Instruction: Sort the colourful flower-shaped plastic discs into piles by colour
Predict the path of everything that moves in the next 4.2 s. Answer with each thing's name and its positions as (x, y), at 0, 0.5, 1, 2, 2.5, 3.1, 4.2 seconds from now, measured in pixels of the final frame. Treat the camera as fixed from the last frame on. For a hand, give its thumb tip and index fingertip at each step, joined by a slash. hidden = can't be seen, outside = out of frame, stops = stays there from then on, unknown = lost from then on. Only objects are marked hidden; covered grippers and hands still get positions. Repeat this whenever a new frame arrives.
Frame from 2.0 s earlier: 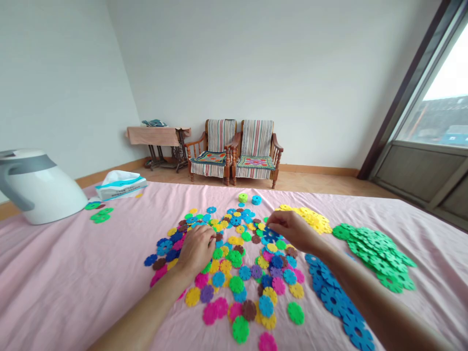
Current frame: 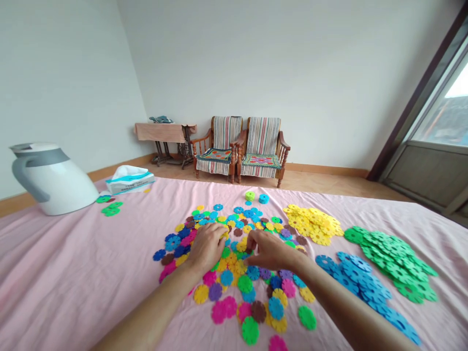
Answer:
large blue flower disc: (250, 253) (259, 254) (351, 260) hidden hidden hidden hidden
large blue flower disc: hidden hidden hidden (250, 209) (257, 212) (324, 244) hidden
right hand: (249, 263)/(250, 250) (263, 254)/(262, 257) (348, 251)/(351, 263) (246, 216)/(248, 213) (255, 222)/(256, 216) (314, 237)/(315, 240) (299, 236)/(291, 233)

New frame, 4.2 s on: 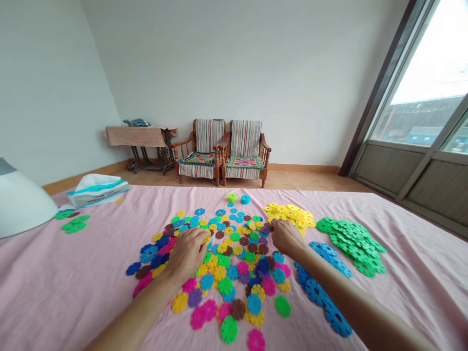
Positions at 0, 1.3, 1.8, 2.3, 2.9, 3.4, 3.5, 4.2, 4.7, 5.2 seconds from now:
large blue flower disc: (220, 213) (220, 213) (220, 212) (263, 225) hidden hidden hidden hidden hidden hidden
large blue flower disc: hidden hidden hidden hidden hidden hidden (178, 223) (225, 228) (262, 242) hidden
left hand: (208, 241)/(215, 235) (205, 241)/(213, 236) (206, 242)/(213, 237) (208, 241)/(213, 237) (206, 241)/(213, 235) (182, 224)/(186, 220) (183, 225)/(185, 223) (226, 226)/(225, 228) (245, 237)/(245, 236) (211, 220)/(211, 220)
right hand: (276, 232)/(270, 231) (239, 219)/(231, 215) (222, 214)/(222, 210) (266, 220)/(265, 222) (273, 242)/(270, 250) (252, 263)/(245, 269) (253, 262)/(246, 269) (257, 255)/(251, 251) (269, 240)/(264, 241) (307, 229)/(306, 237)

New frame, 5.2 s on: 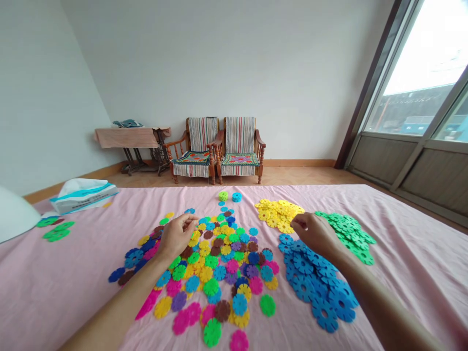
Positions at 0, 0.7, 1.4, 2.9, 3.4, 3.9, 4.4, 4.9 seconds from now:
large blue flower disc: (189, 212) (191, 210) (248, 249) hidden hidden hidden hidden hidden
heap of mixed-colour discs: (205, 265) (205, 265) (205, 265) (207, 264) (202, 265) (189, 264) (186, 259) (184, 260)
left hand: (197, 222)/(198, 221) (193, 214)/(192, 215) (246, 248)/(246, 251) (199, 288)/(212, 256) (175, 270)/(186, 246) outside/(267, 302) (214, 265)/(223, 260) (291, 322)/(289, 282)
right hand: (295, 226)/(295, 234) (266, 240)/(265, 250) (256, 249)/(258, 250) (283, 245)/(280, 247) (261, 259)/(250, 253) (262, 255)/(247, 246) (268, 240)/(260, 238) (275, 234)/(268, 232)

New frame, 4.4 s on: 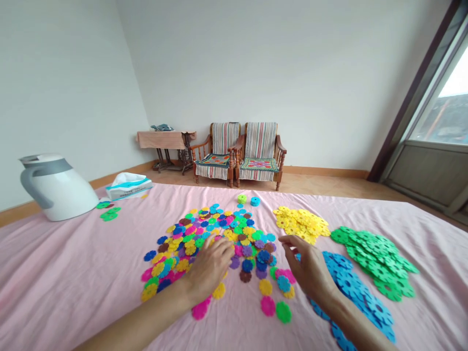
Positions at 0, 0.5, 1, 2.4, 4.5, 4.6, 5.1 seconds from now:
heap of mixed-colour discs: (208, 252) (207, 252) (200, 249) (195, 250) (193, 246) (193, 245) (196, 248)
left hand: (233, 262)/(241, 258) (307, 332)/(307, 292) (248, 260)/(248, 266) (240, 224)/(239, 222) (237, 213)/(241, 214) (238, 212)/(240, 216) (249, 226)/(250, 226)

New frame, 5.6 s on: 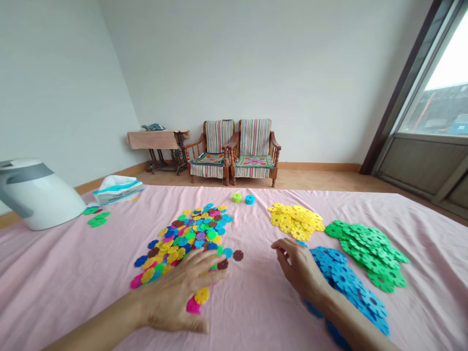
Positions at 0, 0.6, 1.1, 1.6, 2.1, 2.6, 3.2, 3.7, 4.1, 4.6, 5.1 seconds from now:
heap of mixed-colour discs: (184, 250) (190, 249) (195, 247) (193, 247) (190, 251) (188, 251) (186, 251) (186, 252) (182, 252) (181, 255) (190, 252)
left hand: (207, 331)/(229, 275) (187, 293)/(203, 256) (182, 258)/(186, 231) (172, 255)/(167, 236) (172, 222)/(175, 215) (172, 229)/(176, 219) (176, 230)/(180, 219) stops
right hand: (281, 251)/(271, 250) (281, 252)/(272, 252) (278, 253)/(269, 252) (216, 276)/(223, 248) (211, 214)/(216, 208) (191, 209)/(189, 216) (204, 247)/(217, 228) (206, 222)/(215, 213) (202, 221)/(205, 215) (197, 223)/(195, 227) (219, 215)/(217, 208)

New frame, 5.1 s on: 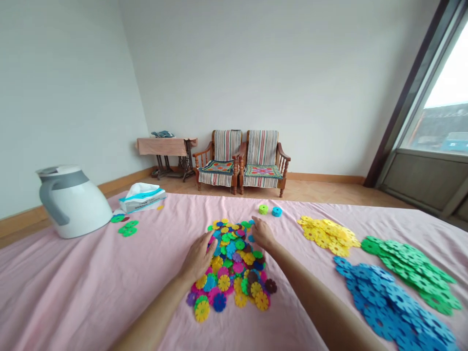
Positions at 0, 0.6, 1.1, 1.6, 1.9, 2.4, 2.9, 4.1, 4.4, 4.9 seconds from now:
brown flower disc: hidden hidden hidden hidden (248, 249) (267, 237) (294, 239) stops
brown flower disc: (271, 286) (271, 286) (271, 286) (271, 286) (271, 286) (271, 286) (271, 286) (271, 286) (271, 286) (278, 266)
left hand: (216, 241)/(216, 231) (223, 245)/(225, 233) (237, 263)/(243, 253) (236, 262)/(243, 245) (234, 261)/(240, 243) (221, 242)/(221, 233) (217, 237)/(217, 234) stops
right hand: (255, 226)/(250, 218) (257, 239)/(250, 237) (249, 255)/(247, 250) (246, 258)/(246, 250) (246, 257)/(244, 251) (268, 237)/(268, 240) (295, 238)/(291, 239) (301, 235)/(296, 232) (283, 259)/(281, 259) (280, 275)/(275, 274)

